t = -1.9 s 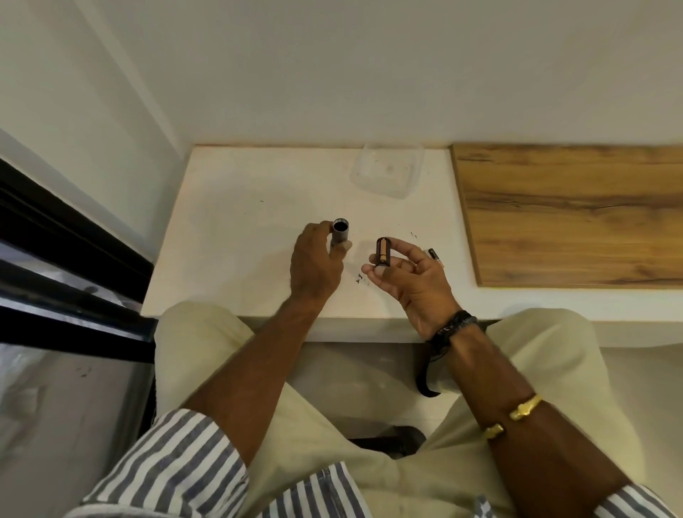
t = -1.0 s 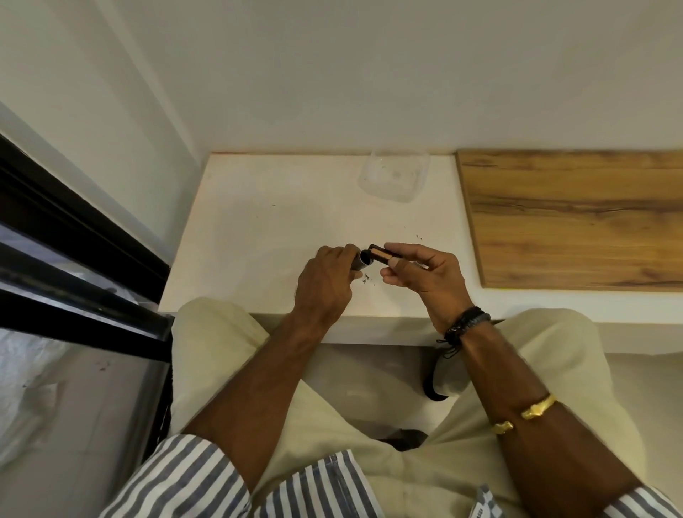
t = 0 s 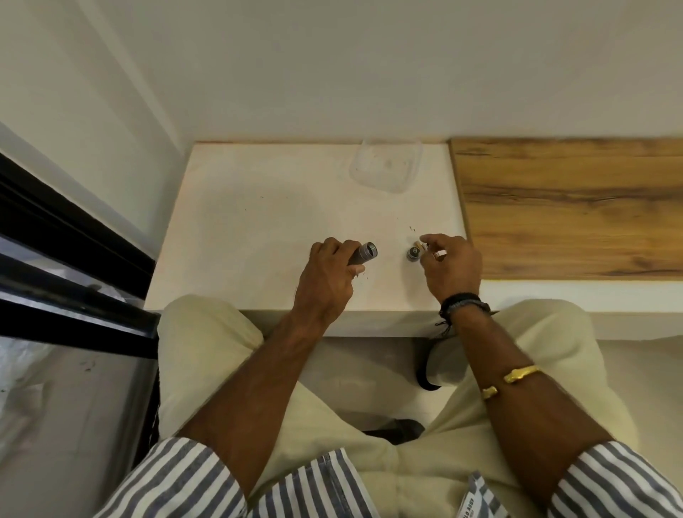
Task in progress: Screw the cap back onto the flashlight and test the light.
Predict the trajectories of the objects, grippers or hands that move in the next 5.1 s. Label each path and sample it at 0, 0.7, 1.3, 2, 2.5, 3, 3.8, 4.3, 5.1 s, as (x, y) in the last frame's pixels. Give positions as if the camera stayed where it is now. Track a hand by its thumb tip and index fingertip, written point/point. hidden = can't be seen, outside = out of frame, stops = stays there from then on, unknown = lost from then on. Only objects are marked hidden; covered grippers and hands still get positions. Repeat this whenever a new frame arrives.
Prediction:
flashlight tail cap: (413, 254) (400, 244) (388, 259) stops
right hand: (426, 248)/(423, 237) (398, 246)/(394, 228) (385, 265)/(383, 249) (374, 257)/(384, 258) (380, 251)/(386, 268) (380, 258)/(382, 254) (385, 253)/(393, 269) (385, 269)/(377, 251) (381, 265)/(381, 251)

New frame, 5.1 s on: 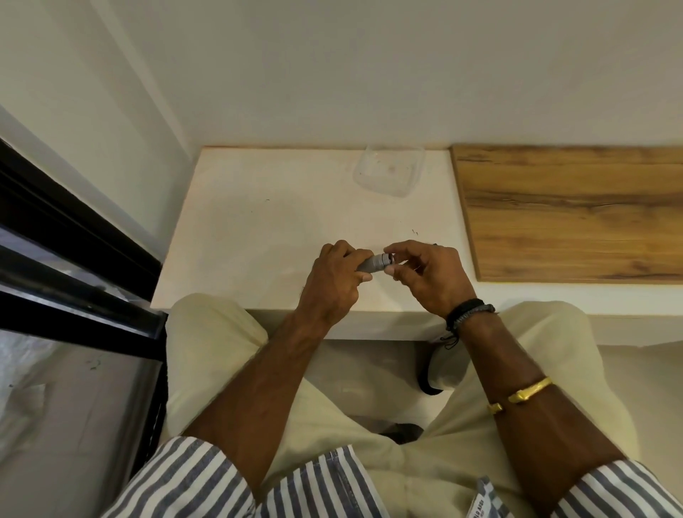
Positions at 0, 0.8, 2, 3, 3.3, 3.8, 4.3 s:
silver flashlight: (366, 264) (368, 262) (406, 267) (425, 256) (422, 256) (423, 255) (416, 238)
flashlight tail cap: (388, 260) (389, 257) (428, 248) (458, 246) (456, 249) (456, 246) (439, 226)
left hand: (364, 272)/(367, 253) (365, 272)/(368, 254) (326, 229)/(353, 232) (298, 221)/(334, 230) (299, 224)/(334, 230) (299, 221)/(336, 229) (286, 220)/(322, 227)
right hand: (386, 265)/(386, 252) (387, 261)/(387, 247) (425, 246)/(407, 246) (457, 243)/(442, 242) (455, 245)/(440, 245) (460, 240)/(441, 241) (407, 235)/(414, 224)

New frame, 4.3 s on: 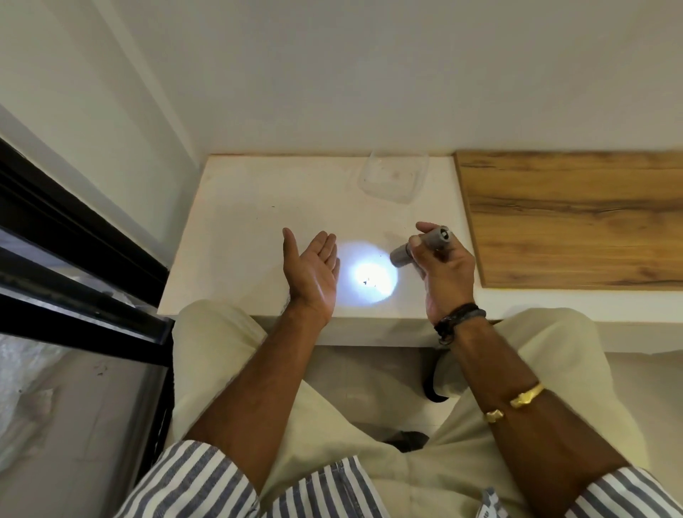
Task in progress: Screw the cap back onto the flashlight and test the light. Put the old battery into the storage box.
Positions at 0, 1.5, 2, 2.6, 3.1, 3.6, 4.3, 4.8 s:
silver flashlight: (419, 246) (434, 248) (432, 259) (423, 259) (359, 231) (323, 157) (319, 147) (319, 141)
flashlight tail cap: (443, 234) (467, 235) (466, 251) (452, 246) (362, 217) (326, 143) (319, 132) (318, 126)
left hand: (291, 228)/(327, 234) (291, 229)/(328, 236) (311, 233)/(353, 243) (346, 236)/(351, 242) (344, 232)/(349, 219) (312, 153)/(317, 152) (312, 142)/(312, 139) (312, 138)/(309, 136)
right hand: (411, 243)/(418, 231) (449, 230)/(444, 225) (465, 248)/(445, 244) (429, 250)/(433, 243) (351, 240)/(362, 217) (326, 167)/(327, 144) (322, 153)/(321, 134) (320, 152)/(321, 138)

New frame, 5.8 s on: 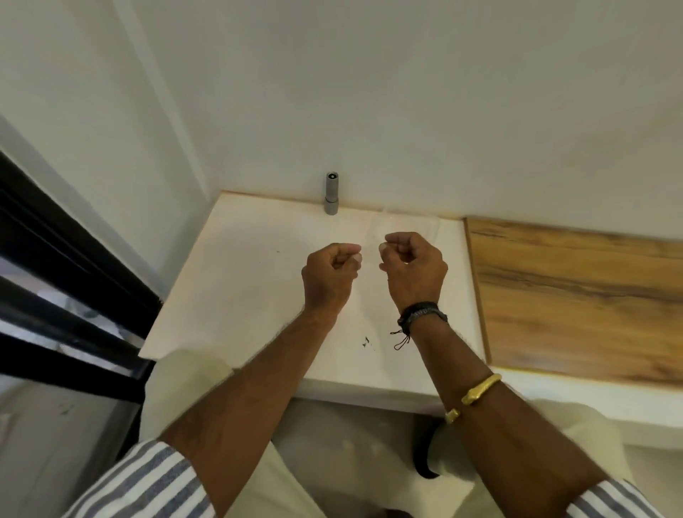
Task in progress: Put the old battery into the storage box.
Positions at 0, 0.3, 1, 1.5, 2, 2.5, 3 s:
copper-colored battery: (426, 333) (426, 333) (430, 335) (429, 339) (413, 255) (401, 226) (396, 226)
black battery: hidden hidden (448, 328) (443, 328) (435, 246) (407, 220) (407, 231)
silver and orange battery: hidden hidden (440, 329) (436, 331) (426, 247) (417, 233) (409, 221)
left hand: (356, 256)/(357, 249) (389, 305)/(389, 298) (421, 327)/(425, 321) (423, 335)/(424, 333) (406, 252)/(407, 250) (396, 222)/(398, 218) (386, 214)/(388, 210)
right hand: (387, 246)/(386, 240) (431, 298)/(431, 291) (439, 330)/(450, 325) (440, 330)/(440, 330) (429, 247)/(430, 247) (412, 223)/(413, 219) (429, 224)/(425, 213)

